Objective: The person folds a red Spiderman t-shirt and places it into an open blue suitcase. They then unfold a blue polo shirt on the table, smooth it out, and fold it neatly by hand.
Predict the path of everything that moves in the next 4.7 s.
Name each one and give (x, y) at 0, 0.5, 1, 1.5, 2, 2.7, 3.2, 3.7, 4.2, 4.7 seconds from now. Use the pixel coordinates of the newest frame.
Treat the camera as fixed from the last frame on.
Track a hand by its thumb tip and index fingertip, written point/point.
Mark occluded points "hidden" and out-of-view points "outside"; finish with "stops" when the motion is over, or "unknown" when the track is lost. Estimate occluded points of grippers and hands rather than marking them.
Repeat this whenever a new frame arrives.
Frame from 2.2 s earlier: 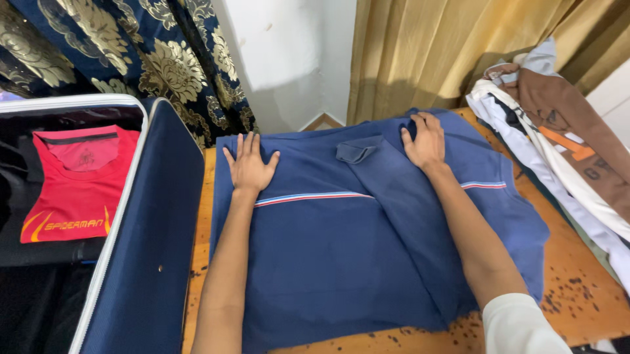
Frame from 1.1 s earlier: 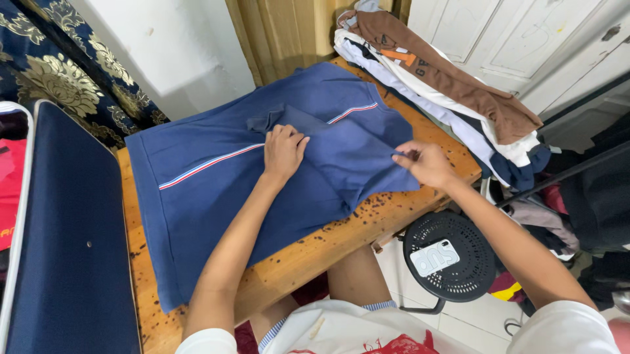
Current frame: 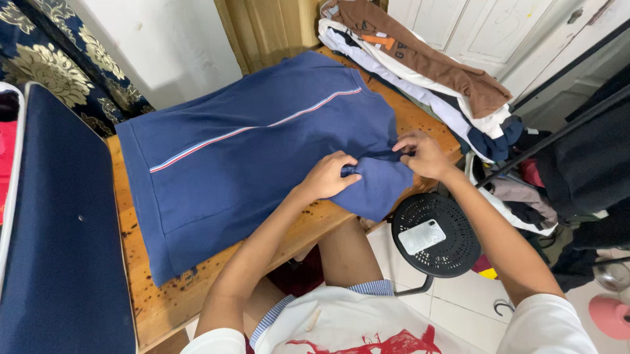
left hand: (358, 178)/(355, 165) (354, 170)/(360, 166) (277, 176)/(280, 167) (231, 215)/(200, 190) (198, 223)/(164, 201) (184, 155)/(155, 144) (185, 155)/(146, 146) (185, 154)/(145, 144) (184, 155)/(142, 146) (186, 156)/(148, 145)
right hand: (403, 160)/(395, 152) (393, 159)/(393, 162) (362, 156)/(363, 144) (359, 167)/(360, 148) (322, 154)/(317, 134) (208, 122)/(199, 108) (184, 115)/(187, 109) (151, 124)/(143, 117) (135, 135)/(118, 132) (268, 102)/(273, 85)

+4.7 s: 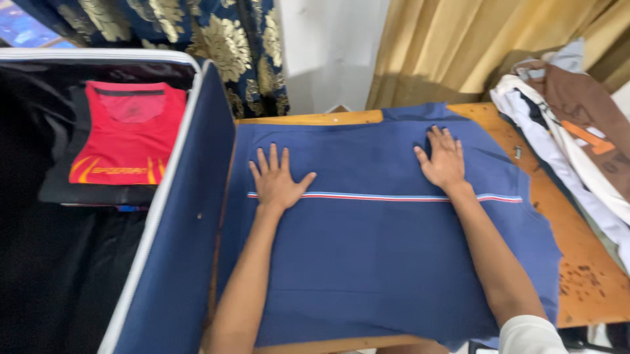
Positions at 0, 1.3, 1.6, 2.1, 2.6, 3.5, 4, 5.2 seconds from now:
blue long-sleeved shirt with stripe: (384, 221) (373, 227) (368, 227) (380, 223) (382, 223) (395, 218) (394, 215) (382, 215)
left hand: (313, 175)/(282, 148) (450, 119)/(444, 103) (442, 110)/(439, 103) (394, 128)/(386, 112) (392, 138)/(375, 112) (308, 151)/(285, 128) (306, 149)/(285, 128) (347, 191)/(332, 160)
right hand: (415, 150)/(428, 132) (445, 152)/(470, 138) (447, 150)/(471, 138) (448, 151)/(472, 137) (449, 148)/(473, 134) (332, 168)/(335, 141) (439, 153)/(446, 130) (463, 147)/(475, 127)

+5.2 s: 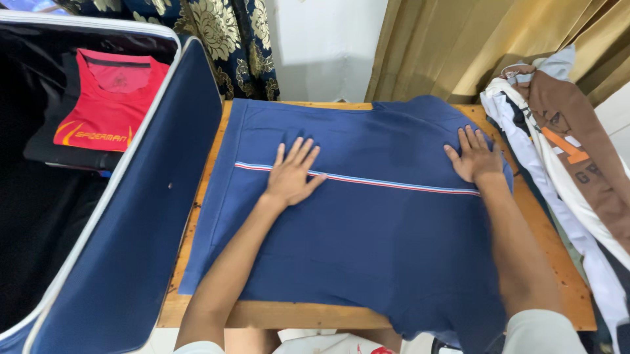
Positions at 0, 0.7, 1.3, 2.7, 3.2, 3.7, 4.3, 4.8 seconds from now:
blue long-sleeved shirt with stripe: (359, 205) (373, 211) (371, 209) (370, 215) (373, 209) (373, 215) (368, 212) (377, 210)
left hand: (325, 176)/(315, 146) (298, 176)/(283, 149) (299, 174)/(285, 148) (263, 241)/(248, 206) (264, 239)/(250, 207) (265, 248)/(249, 212) (353, 166)/(342, 140) (370, 168)/(362, 139)
right hand: (447, 147)/(462, 128) (315, 201)/(323, 171) (436, 206)/(452, 180) (273, 249)/(278, 213) (399, 232)/(412, 202) (459, 252)/(478, 226) (440, 148)/(442, 138) (395, 115)/(408, 100)

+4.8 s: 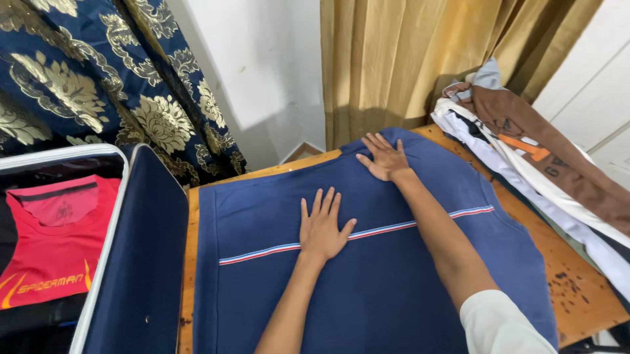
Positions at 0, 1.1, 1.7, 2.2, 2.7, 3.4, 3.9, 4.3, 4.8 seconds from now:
blue long-sleeved shirt with stripe: (374, 258) (370, 259) (367, 260) (367, 263) (367, 261) (366, 260) (373, 270) (368, 269) (386, 272)
left hand: (354, 220)/(336, 192) (354, 221)/(336, 192) (354, 222)/(336, 193) (355, 223)/(335, 194) (370, 220)/(354, 193) (310, 274)/(293, 242) (293, 273)/(268, 244) (290, 276)/(265, 246) (362, 326)/(341, 286)
right hand: (359, 157)/(365, 139) (350, 195)/(352, 169) (375, 185)/(382, 159) (427, 213)/(433, 185) (450, 213)/(457, 187) (445, 208)/(452, 183) (299, 290)/(296, 254) (405, 269)/(404, 233) (372, 308)/(367, 269)

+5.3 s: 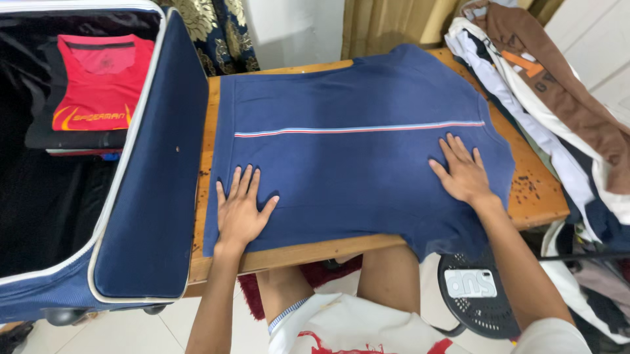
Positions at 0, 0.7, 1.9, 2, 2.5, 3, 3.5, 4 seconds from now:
blue long-sleeved shirt with stripe: (362, 154) (360, 156) (359, 160) (358, 160) (348, 160) (355, 161) (356, 160) (361, 162)
left hand: (276, 197)/(254, 171) (277, 205)/(249, 179) (276, 105)/(259, 89) (275, 105)/(258, 89) (276, 104)/(260, 89) (280, 105)/(264, 89) (277, 109)/(262, 94) (360, 163)/(356, 158)
right hand: (432, 163)/(443, 140) (442, 172)/(450, 147) (360, 92)/(366, 74) (374, 89)/(379, 73) (439, 115)/(451, 102) (477, 166)/(490, 150) (482, 169)/(492, 152) (498, 205)/(496, 196)

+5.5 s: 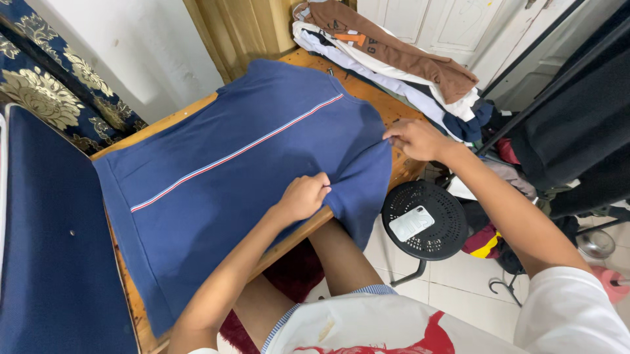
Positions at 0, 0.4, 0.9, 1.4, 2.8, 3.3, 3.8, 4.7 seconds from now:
left hand: (328, 188)/(323, 188) (323, 186)/(324, 177) (323, 187)/(325, 184) (335, 194)/(324, 184) (327, 169)/(323, 166) (306, 166)/(301, 156) (309, 168)/(310, 166) (346, 208)/(339, 198)
right hand: (394, 142)/(385, 138) (367, 142)/(376, 144) (361, 134)/(363, 125) (369, 138)/(370, 135) (363, 119)/(358, 118) (325, 128)/(328, 126) (323, 132)/(332, 135) (377, 184)/(369, 169)

